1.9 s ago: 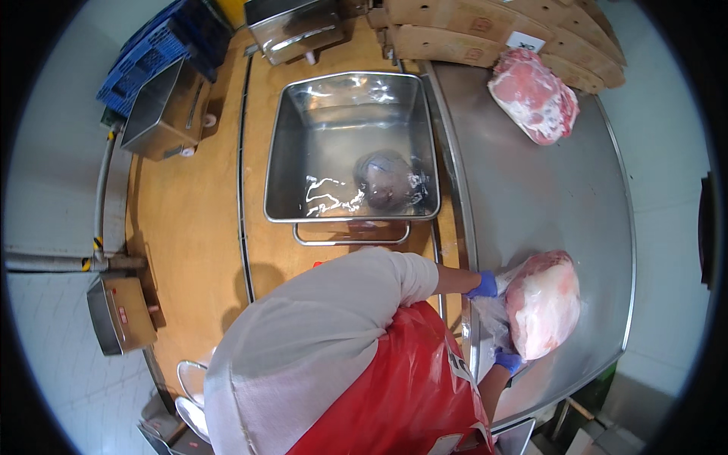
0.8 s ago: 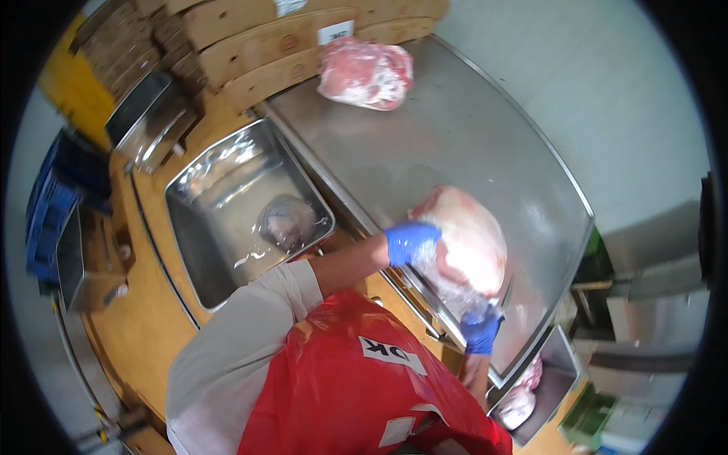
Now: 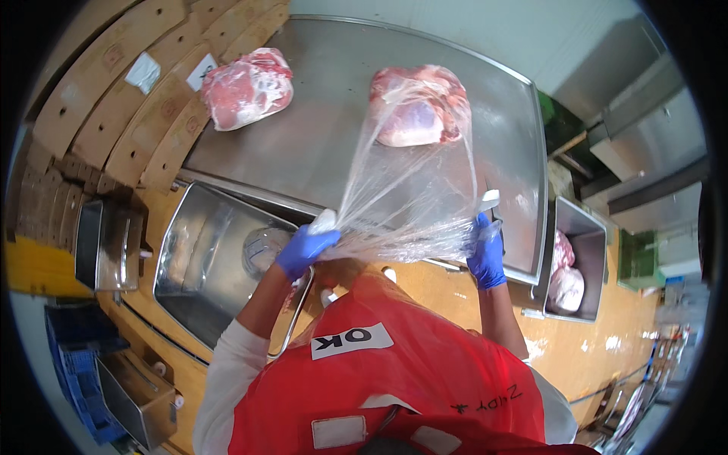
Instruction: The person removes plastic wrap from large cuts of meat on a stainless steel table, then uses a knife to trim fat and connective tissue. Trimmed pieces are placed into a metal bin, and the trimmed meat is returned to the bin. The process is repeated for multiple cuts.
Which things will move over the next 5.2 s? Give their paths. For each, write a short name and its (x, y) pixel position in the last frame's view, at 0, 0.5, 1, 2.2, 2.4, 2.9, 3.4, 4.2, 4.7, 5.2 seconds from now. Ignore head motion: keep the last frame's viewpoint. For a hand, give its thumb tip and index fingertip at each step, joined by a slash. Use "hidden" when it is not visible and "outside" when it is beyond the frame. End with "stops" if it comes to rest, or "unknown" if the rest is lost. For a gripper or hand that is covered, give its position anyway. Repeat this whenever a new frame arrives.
large pork cut with pale fat side: (417, 107) (429, 128) (424, 125) (409, 178) (408, 177) (405, 176) (399, 180) (405, 180) (410, 179) (424, 151)
clear plastic wrap: (404, 216) (405, 183) (395, 168) (345, 166) (318, 184) (349, 220) (363, 235) (366, 240) (381, 240) (399, 213)
left hand: (338, 235)/(339, 234) (417, 211)/(412, 181) (371, 138)/(354, 127) (309, 131)/(310, 139) (288, 173)/(290, 175) (341, 206)/(347, 207) (349, 225)/(346, 224) (360, 233)/(365, 235) (353, 223)/(353, 220) (379, 152)/(384, 153)
right hand: (481, 213)/(473, 216) (407, 197)/(404, 192) (437, 139)/(442, 134) (428, 182)/(437, 177) (488, 209)/(492, 208) (407, 151)/(412, 139) (453, 160)/(458, 169) (465, 207)/(470, 208) (456, 193)/(448, 183) (474, 180)/(469, 176)

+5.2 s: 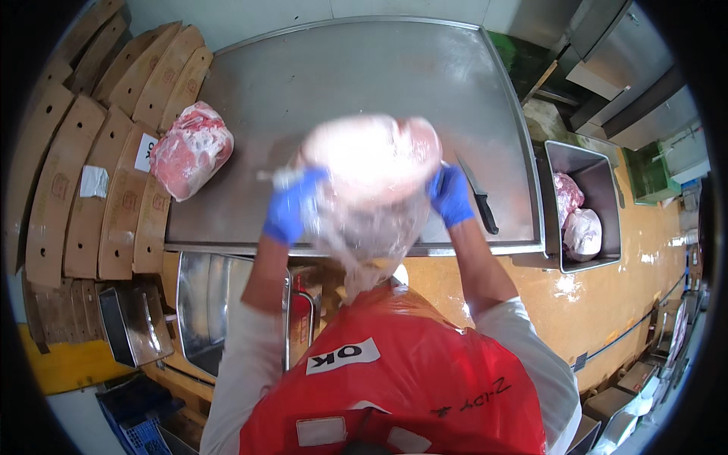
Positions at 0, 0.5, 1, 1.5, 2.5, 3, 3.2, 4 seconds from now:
large pork cut with pale fat side: (371, 157) (359, 111) (366, 139) (366, 139) (371, 147) (377, 112) (383, 121) (390, 170)
clear plastic wrap: (364, 233) (355, 222) (362, 218) (370, 222) (359, 216) (322, 193) (330, 224) (322, 219)
left hand: (317, 184)/(323, 181) (304, 274)/(310, 273) (302, 205)/(294, 190) (338, 188)/(332, 182) (321, 183)/(329, 175) (265, 215)/(267, 205) (266, 260)/(267, 252) (260, 218)/(263, 203)
right hand: (442, 164)/(434, 162) (408, 246)/(414, 255) (440, 174)/(443, 188) (394, 174)/(397, 168) (396, 203)/(389, 202) (380, 178)/(378, 178) (384, 228)/(379, 225) (434, 160)/(434, 161)

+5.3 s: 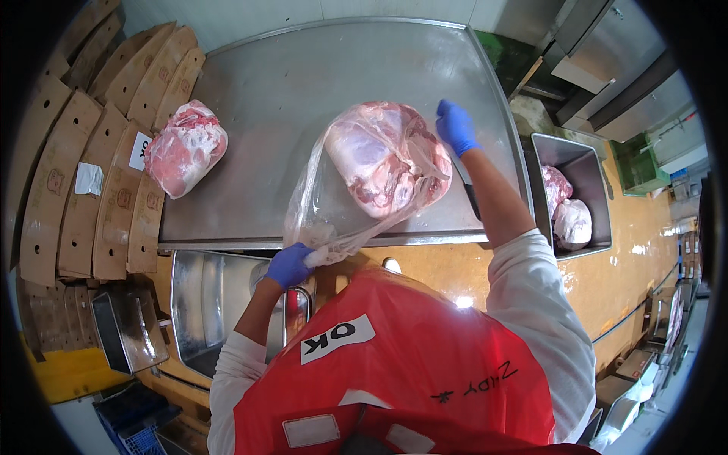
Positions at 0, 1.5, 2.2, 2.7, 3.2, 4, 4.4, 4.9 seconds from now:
large pork cut with pale fat side: (387, 158) (387, 158) (387, 158) (387, 158) (381, 163) (347, 144) (341, 116) (339, 113)
clear plastic wrap: (324, 233) (329, 202) (343, 224) (331, 218) (348, 219) (345, 199) (343, 219) (340, 192)
left hand: (309, 259)/(313, 250) (295, 144)/(293, 149) (297, 203)/(299, 197) (297, 178)/(296, 170) (328, 187)/(330, 187) (289, 143)/(292, 143) (281, 255)/(286, 254) (291, 170)/(275, 163)
right hand: (439, 116)/(439, 111) (441, 160)/(443, 161) (450, 189)/(448, 186) (463, 181)/(455, 177) (431, 185)/(424, 180) (417, 143)/(411, 143) (416, 236)/(420, 246) (389, 136)/(395, 137)

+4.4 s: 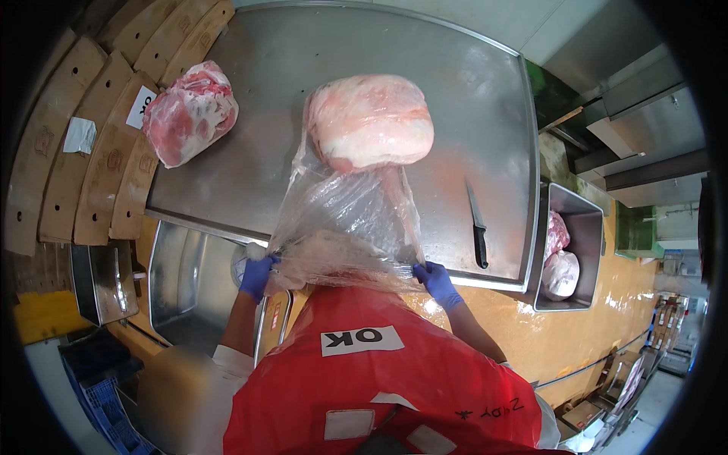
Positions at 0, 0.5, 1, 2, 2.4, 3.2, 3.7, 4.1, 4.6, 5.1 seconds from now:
large pork cut with pale fat side: (371, 122) (369, 117) (369, 117) (371, 63) (351, 46) (325, 28) stops
clear plastic wrap: (345, 231) (348, 202) (353, 211) (368, 172) (373, 182) (372, 207) (374, 202) (370, 199) (400, 235) (501, 360)
left hand: (272, 253)/(277, 252) (300, 163)/(285, 150) (337, 165)/(338, 163) (332, 211)/(334, 207) (342, 237)/(343, 227) (378, 183)/(379, 182) (342, 255)/(338, 229) (359, 220)/(363, 198) (386, 207)/(395, 212) (517, 351)/(517, 340)
right hand: (415, 266)/(415, 274) (416, 158)/(422, 161) (383, 171)/(384, 172) (417, 198)/(413, 199) (414, 266)/(417, 260) (365, 229)/(365, 211) (399, 215)/(400, 182) (362, 252)/(382, 213) (381, 239)/(402, 223) (497, 361)/(522, 364)

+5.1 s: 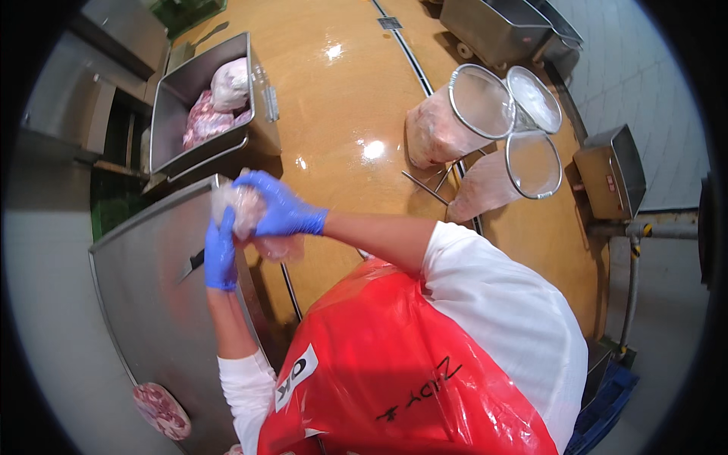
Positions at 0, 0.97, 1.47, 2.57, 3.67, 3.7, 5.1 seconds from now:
large pork cut with pale fat side: (163, 411) (163, 411) (163, 411) (160, 413) (194, 368) (196, 366) (182, 120)
left hand: (224, 211)/(229, 197) (212, 315)/(216, 309) (234, 388)/(237, 384) (162, 412)/(160, 420) (212, 412)/(209, 397) (214, 411)/(210, 396) (141, 267)/(145, 264)
right hand: (243, 232)/(239, 183) (502, 161)/(502, 166) (279, 200)/(278, 198) (292, 195)/(298, 190) (167, 330)/(174, 337) (167, 328)/(173, 336) (368, 120)/(373, 119)

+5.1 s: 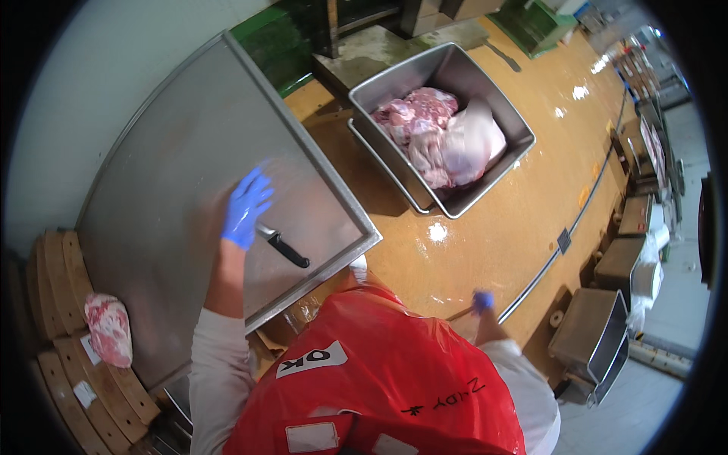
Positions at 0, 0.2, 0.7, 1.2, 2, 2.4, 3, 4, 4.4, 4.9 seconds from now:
wrapped pork cut with blue label: hidden hidden (229, 360) (229, 360) (229, 360) (229, 360) (235, 364) (246, 375) (231, 396) (173, 405)
left hand: (258, 181)/(260, 171) (188, 248)/(190, 239) (281, 411)/(281, 406) (287, 432)/(289, 429) (249, 394)/(253, 392) (258, 371)/(267, 371) (260, 374)/(265, 361) (286, 385)/(282, 375) (269, 409)/(267, 401) (197, 428)/(195, 417)
right hand: (469, 296)/(471, 299) (427, 311)/(428, 314) (388, 227)/(390, 228) (261, 323)/(261, 315) (224, 343)/(227, 338) (219, 340)/(221, 332) (216, 346)/(227, 336) (222, 364)/(224, 362) (209, 386)/(208, 381) (154, 375)/(155, 372)

